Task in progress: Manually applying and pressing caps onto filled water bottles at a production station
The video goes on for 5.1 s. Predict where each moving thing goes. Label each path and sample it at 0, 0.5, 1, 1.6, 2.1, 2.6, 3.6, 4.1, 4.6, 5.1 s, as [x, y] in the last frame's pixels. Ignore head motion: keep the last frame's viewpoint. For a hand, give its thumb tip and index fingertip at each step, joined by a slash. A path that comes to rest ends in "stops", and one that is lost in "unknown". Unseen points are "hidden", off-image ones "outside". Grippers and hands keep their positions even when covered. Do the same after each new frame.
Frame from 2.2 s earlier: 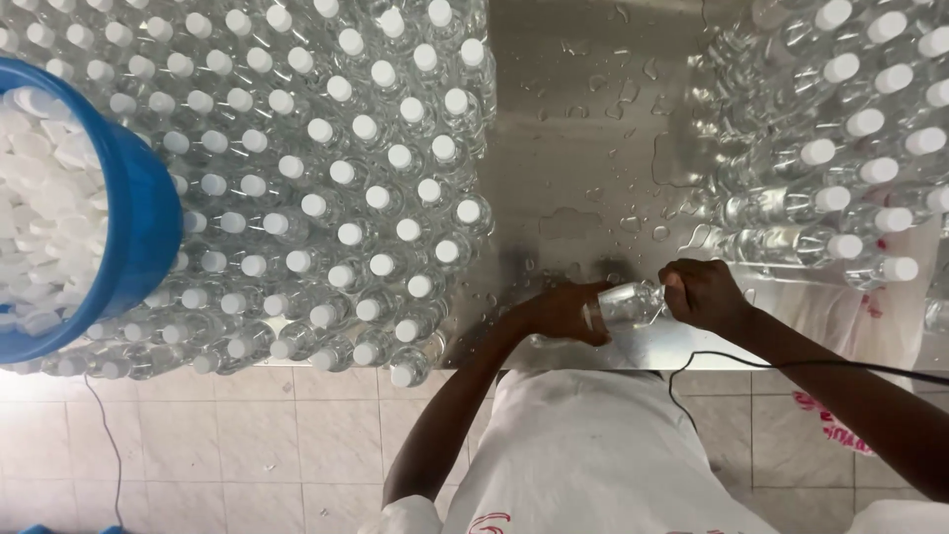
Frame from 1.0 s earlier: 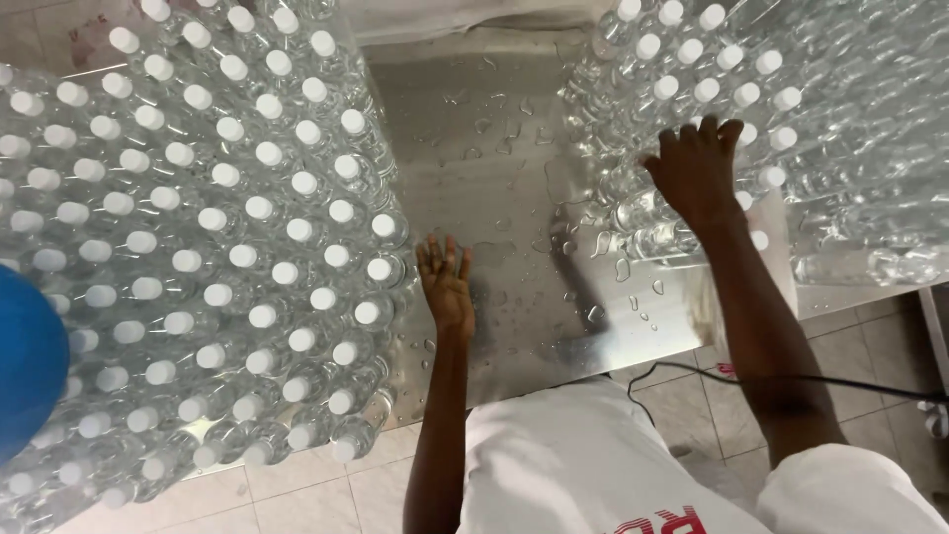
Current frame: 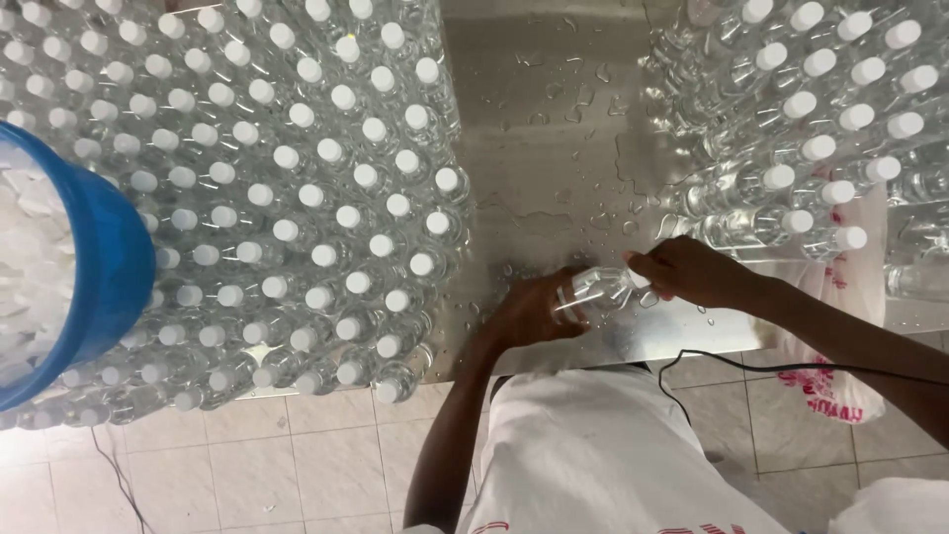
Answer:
clear water bottle with white cap: [596, 294] [605, 322] [588, 232] [464, 145] stops
clear water bottle with white cap: hidden hidden hidden hidden [714, 55] [588, 228] [606, 318] [591, 303] [546, 135] [446, 45]
left hand: [588, 335]/[591, 265] [590, 364]/[607, 317] [581, 249]/[584, 198] [548, 272]/[519, 242] [575, 279]/[560, 249] [600, 279]/[561, 195] [590, 360]/[611, 289] [581, 322]/[599, 281] [586, 222]/[524, 161] [569, 283]/[545, 245]
right hand: [626, 257]/[658, 289] [653, 291]/[663, 309] [621, 198]/[622, 197] [485, 139]/[487, 109] [711, 37]/[733, 14] [612, 225]/[610, 191] [662, 310]/[650, 280] [637, 282]/[649, 307] [533, 123]/[542, 104] [471, 29]/outside

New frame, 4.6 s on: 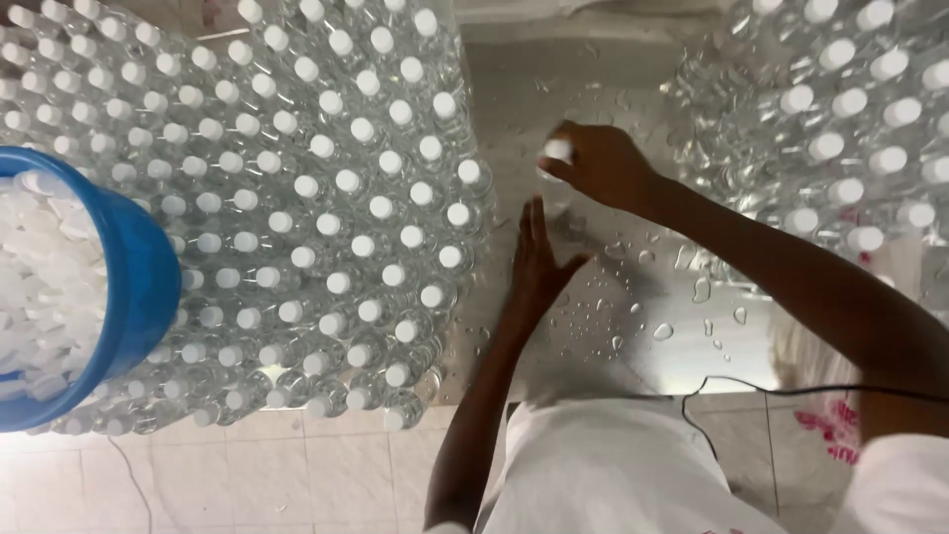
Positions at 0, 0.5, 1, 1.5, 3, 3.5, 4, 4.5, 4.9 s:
clear water bottle with white cap: [556, 175] [458, 87] stops
clear water bottle with white cap: hidden hidden [695, 91] [593, 293] [602, 232] [476, 26] [459, 23] stops
clear water bottle with white cap: hidden hidden hidden hidden hidden hidden [749, 17] [630, 165] [604, 345]
left hand: [596, 260]/[535, 198] [578, 318]/[555, 278] [607, 298]/[596, 262] [601, 344]/[596, 274] [601, 279]/[575, 215] [587, 310]/[560, 263] [591, 322]/[574, 279] [601, 303]/[553, 233] [593, 373]/[607, 328]
right hand: [543, 161]/[554, 142] [485, 71]/[498, 37] [692, 74]/[719, 45] [629, 271]/[613, 233] [623, 201]/[632, 208] [447, 11]/outside outside [632, 174]/[632, 140] [635, 336]/[619, 300]

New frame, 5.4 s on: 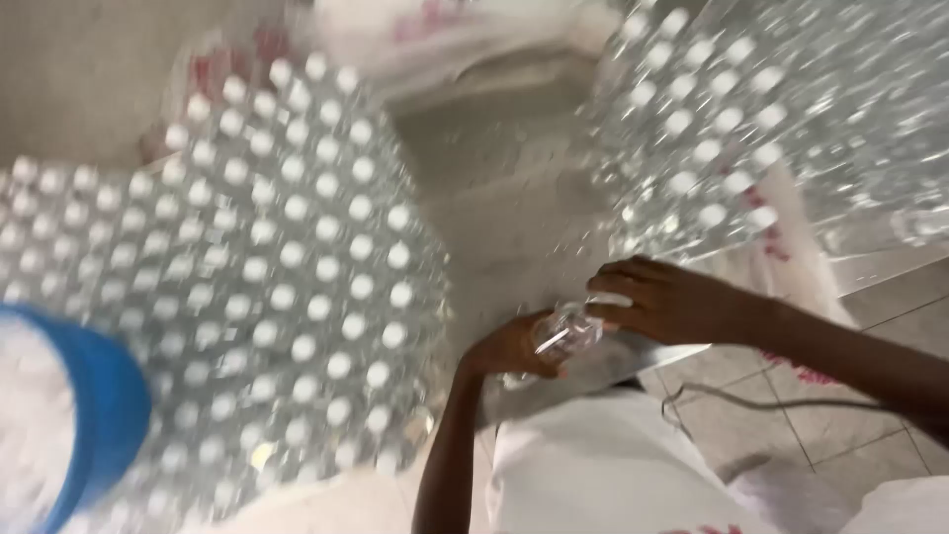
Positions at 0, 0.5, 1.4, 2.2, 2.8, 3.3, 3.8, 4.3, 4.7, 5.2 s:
clear water bottle with white cap: [560, 335] [560, 349] [582, 334] [391, 122] stops
clear water bottle with white cap: hidden hidden hidden hidden [627, 124] [543, 289] [562, 338] [582, 352] [540, 289] [409, 199]
left hand: [560, 376]/[572, 321] [553, 394]/[571, 343] [575, 379]/[567, 329] [541, 317]/[508, 290] [557, 313]/[537, 282] [567, 332]/[533, 258] [571, 377]/[567, 328] [580, 386]/[579, 344] [550, 311]/[530, 263] [542, 324]/[505, 283]
right hand: [607, 331]/[598, 311] [599, 328]/[590, 304] [597, 296]/[628, 321] [373, 114]/[379, 98] [623, 126]/[629, 98] [552, 289]/[538, 248] [583, 302]/[619, 313] [605, 307]/[621, 329] [560, 256]/[563, 257] [386, 193]/[394, 173]

